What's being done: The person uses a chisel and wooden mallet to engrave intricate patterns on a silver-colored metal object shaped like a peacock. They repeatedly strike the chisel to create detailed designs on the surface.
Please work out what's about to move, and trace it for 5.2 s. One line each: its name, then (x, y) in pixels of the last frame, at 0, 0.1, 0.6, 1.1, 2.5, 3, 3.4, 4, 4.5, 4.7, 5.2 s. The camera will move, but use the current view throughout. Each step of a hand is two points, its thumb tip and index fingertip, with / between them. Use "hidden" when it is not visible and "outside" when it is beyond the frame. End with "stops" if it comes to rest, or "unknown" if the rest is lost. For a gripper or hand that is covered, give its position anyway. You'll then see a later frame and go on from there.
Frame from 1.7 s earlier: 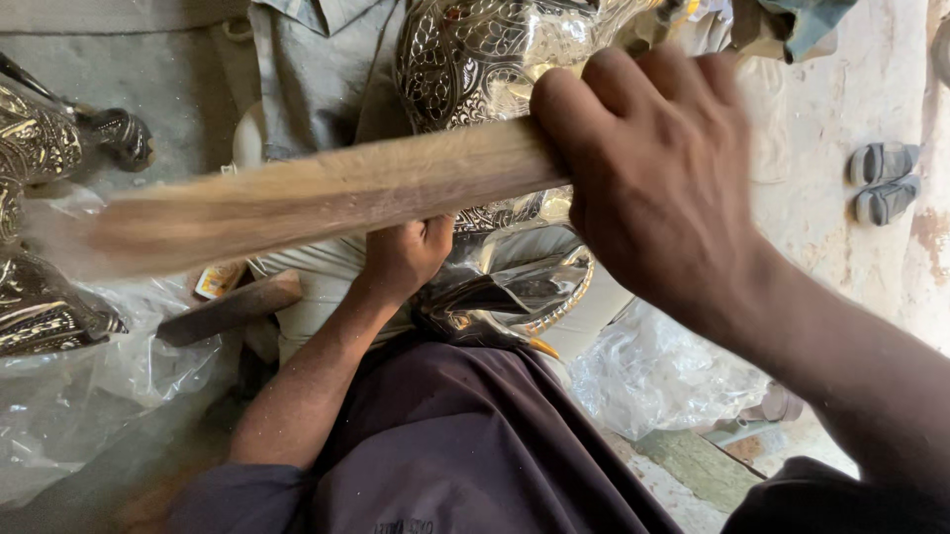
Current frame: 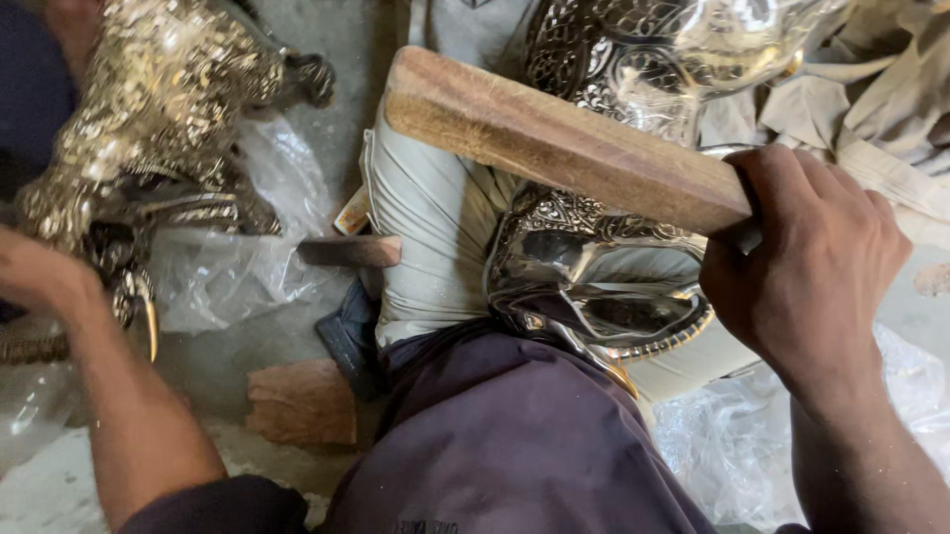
wooden mallet stick: (623, 166) (618, 161) (628, 170) (647, 186) (823, 280) (672, 181) (777, 207) (695, 209) (686, 254) (708, 264) (632, 297)
fully engraved brass elephant: hidden hidden hidden (84, 100) (191, 52) stops
right hand: (753, 222)/(738, 185) (749, 221)/(734, 183) (746, 236)/(749, 198) (744, 254)/(761, 225) (718, 352)/(768, 342) (838, 210)/(862, 195) (702, 183)/(750, 176) (719, 194)/(772, 210) (726, 221)/(734, 209) (735, 234)/(741, 226) (694, 247)/(735, 239)

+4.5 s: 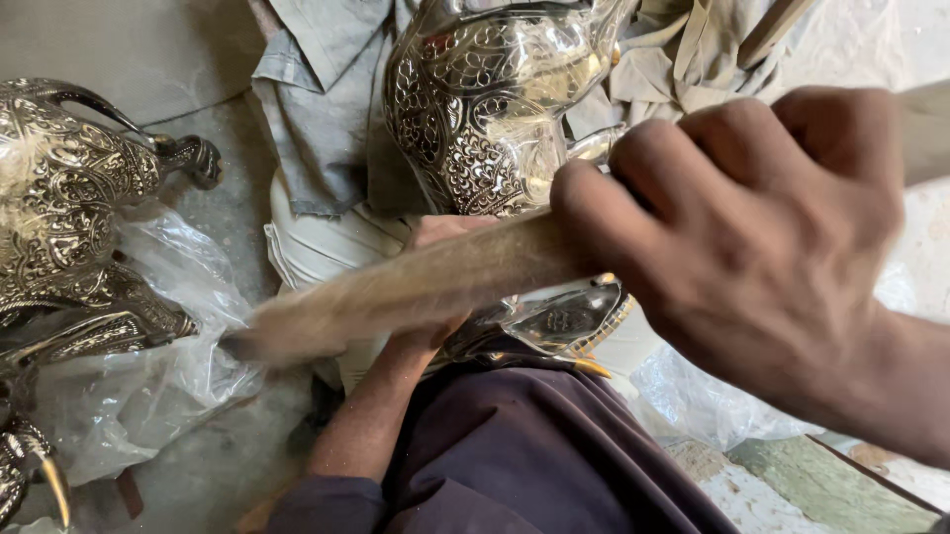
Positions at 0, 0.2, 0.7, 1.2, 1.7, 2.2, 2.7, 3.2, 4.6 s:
wooden mallet stick: (572, 237) (591, 239) (548, 289) (581, 260) (596, 271) (575, 276) (584, 294) (545, 259) (535, 284)
small chisel: hidden hidden hidden hidden hidden hidden hidden (446, 317) (416, 328)
left hand: (502, 247)/(496, 241) (499, 250)/(492, 229) (532, 273)/(495, 249) (541, 270)/(502, 255) (546, 258)/(506, 258) (519, 283)/(496, 270) (490, 291)/(480, 278) (492, 289)/(490, 259) (467, 297)/(462, 287)
right hand: (590, 198)/(589, 189) (601, 206)/(600, 200) (578, 227)/(605, 208) (594, 216)/(627, 208) (580, 214)/(630, 200) (598, 197)/(647, 189) (587, 198)/(653, 167) (560, 155)/(628, 122) (578, 185)/(633, 135)

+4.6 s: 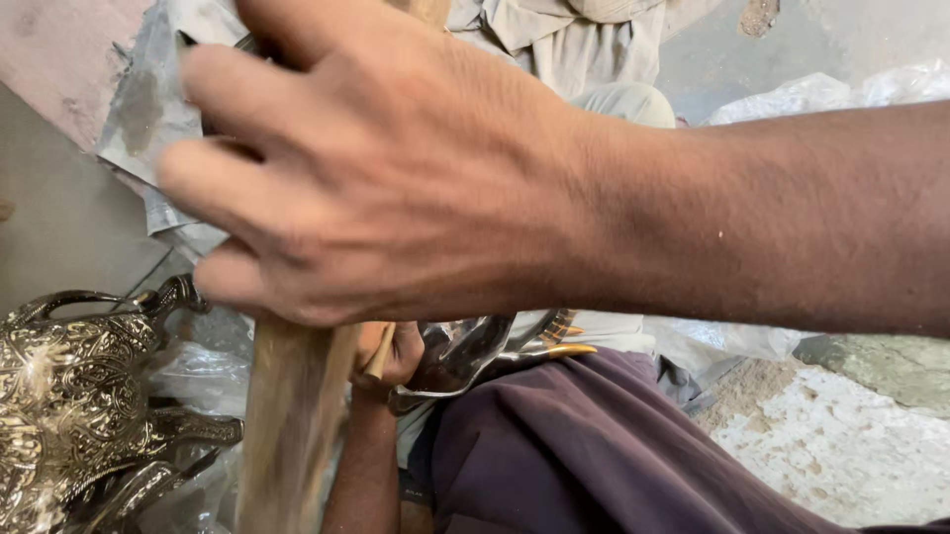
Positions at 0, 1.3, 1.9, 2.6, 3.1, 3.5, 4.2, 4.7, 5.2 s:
wooden mallet stick: (307, 349) (621, 168) (670, 84) (591, 73) (561, 137) (545, 119) (562, 25) (511, 69) outside
small chisel: (380, 353) (512, 212) (220, 184) (411, 116) (398, 117) (393, 122) (388, 128) (385, 129) (376, 128)
left hand: (416, 304)/(411, 296) (475, 228)/(505, 198) (281, 181)/(243, 159) (406, 158)/(394, 116) (387, 161)/(382, 119) (380, 158)/(375, 126) (387, 169)/(370, 133) (388, 163)/(369, 127) (394, 176)/(363, 134)
right hand: (326, 224)/(338, 154) (590, 281)/(626, 247) (624, 228)/(662, 203) (599, 180)/(622, 110) (609, 179)/(603, 118) (599, 163)/(590, 96) (593, 156)/(578, 92) (574, 139)/(564, 78) (586, 124)/(566, 57)

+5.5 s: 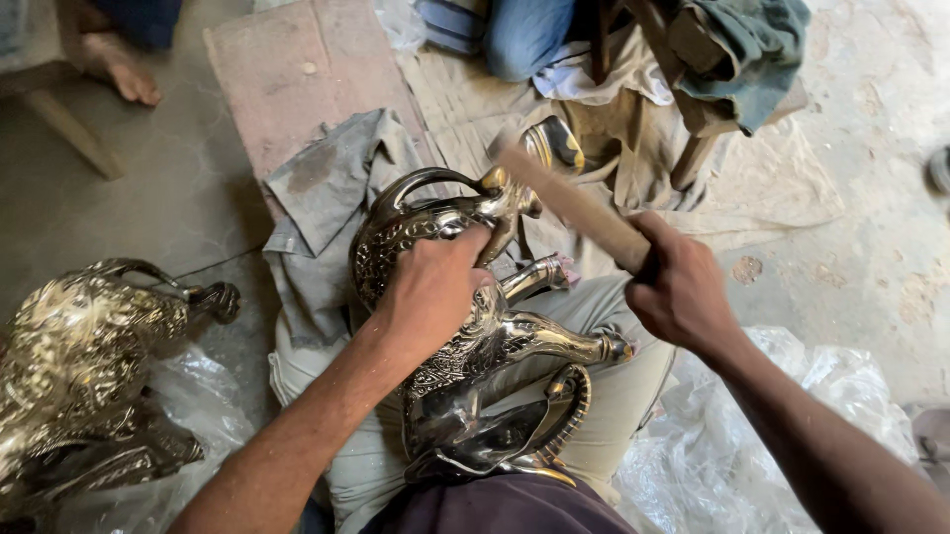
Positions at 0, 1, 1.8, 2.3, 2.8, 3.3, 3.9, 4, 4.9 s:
wooden mallet stick: (594, 220) (587, 226) (583, 232) (604, 166) (570, 207) (579, 225) (570, 245) (571, 249) (524, 242)
small chisel: (496, 242) (483, 243) (478, 254) (482, 247) (475, 258) (466, 265) (465, 282) (459, 286) (453, 293)
left hand: (495, 273)/(478, 251) (490, 271)/(475, 244) (488, 281)/(472, 248) (489, 280)/(473, 253) (489, 285)/(471, 262) (487, 285)/(466, 272) (484, 290)/(461, 281) (485, 291)/(461, 280) (473, 308)/(459, 296)
right hand: (641, 282)/(629, 226) (638, 252)/(628, 225) (633, 251)/(624, 225) (623, 241)/(612, 225) (625, 242)/(617, 220) (629, 243)/(622, 219) (618, 249)/(609, 229) (615, 249)/(601, 227) (617, 263)/(607, 243)

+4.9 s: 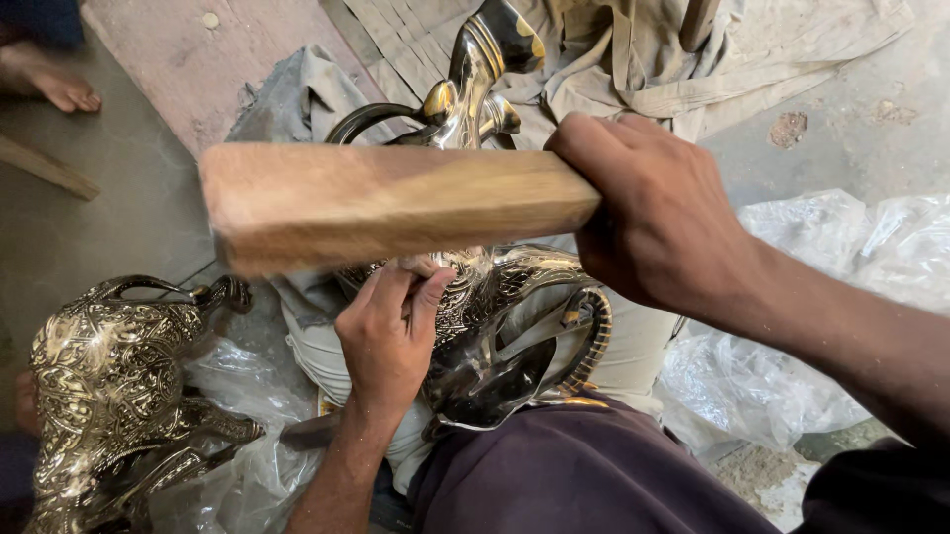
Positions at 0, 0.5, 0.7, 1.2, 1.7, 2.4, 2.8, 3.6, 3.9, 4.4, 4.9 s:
wooden mallet stick: (475, 197) (500, 265) (497, 284) (553, 277) (705, 167) (658, 144) (570, 203) (567, 212) (584, 206) (628, 223) (595, 262)
small chisel: (420, 267) hidden hidden hidden (316, 291) (453, 222) (459, 233) (478, 229) (495, 230) (515, 233) (531, 245)
left hand: (446, 279)/(429, 267) (438, 293)/(419, 288) (433, 305)/(415, 295) (436, 314)/(417, 308) (367, 290)/(346, 281) (483, 240)/(453, 216) (484, 248)/(456, 226) (498, 255)/(477, 216) (503, 257)/(488, 224) (513, 259)/(498, 232) (507, 259)/(518, 241)
right hand: (594, 196)/(574, 176) (563, 231)/(569, 214) (555, 233)/(562, 217) (526, 262)/(548, 240) (658, 241)/(710, 219) (650, 238)/(673, 184) (645, 229)/(645, 200) (647, 260)/(652, 225) (642, 272)/(653, 236) (627, 304)/(645, 270) (597, 348)/(625, 307)

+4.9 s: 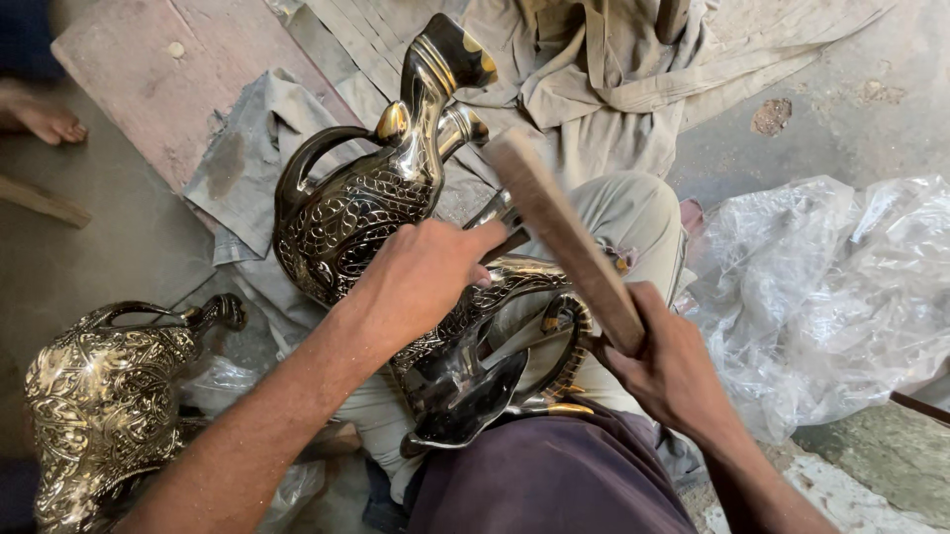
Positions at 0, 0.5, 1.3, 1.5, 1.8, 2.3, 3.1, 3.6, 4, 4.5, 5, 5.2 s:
wooden mallet stick: (579, 255) (622, 263) (625, 260) (629, 248) (635, 264) (595, 269) (616, 284) (559, 279) (618, 262) (556, 181) (482, 292) (486, 296)
small chisel: (505, 245) (504, 257) (504, 256) (508, 251) (512, 267) (516, 266) (515, 270) (519, 285) (472, 247) (372, 315) (380, 357) (382, 367)
left hand: (481, 261)/(492, 241) (482, 267)/(496, 255) (485, 282)/(496, 251) (487, 281)/(494, 249) (485, 278)/(502, 264) (485, 276)/(504, 259) (486, 279)/(506, 269) (488, 294)/(507, 277) (447, 276)/(458, 247) (405, 306)/(379, 298) (404, 321)/(393, 313) (404, 335)/(405, 317)
right hand: (583, 344)/(613, 300) (567, 359)/(594, 320) (566, 344)/(605, 321) (576, 338)/(615, 306) (557, 354)/(592, 323) (561, 353)/(596, 324) (552, 363)/(582, 324) (542, 368)/(569, 330) (563, 346)/(592, 314) (566, 280)/(599, 236) (513, 256)/(505, 235) (490, 271)/(495, 253)

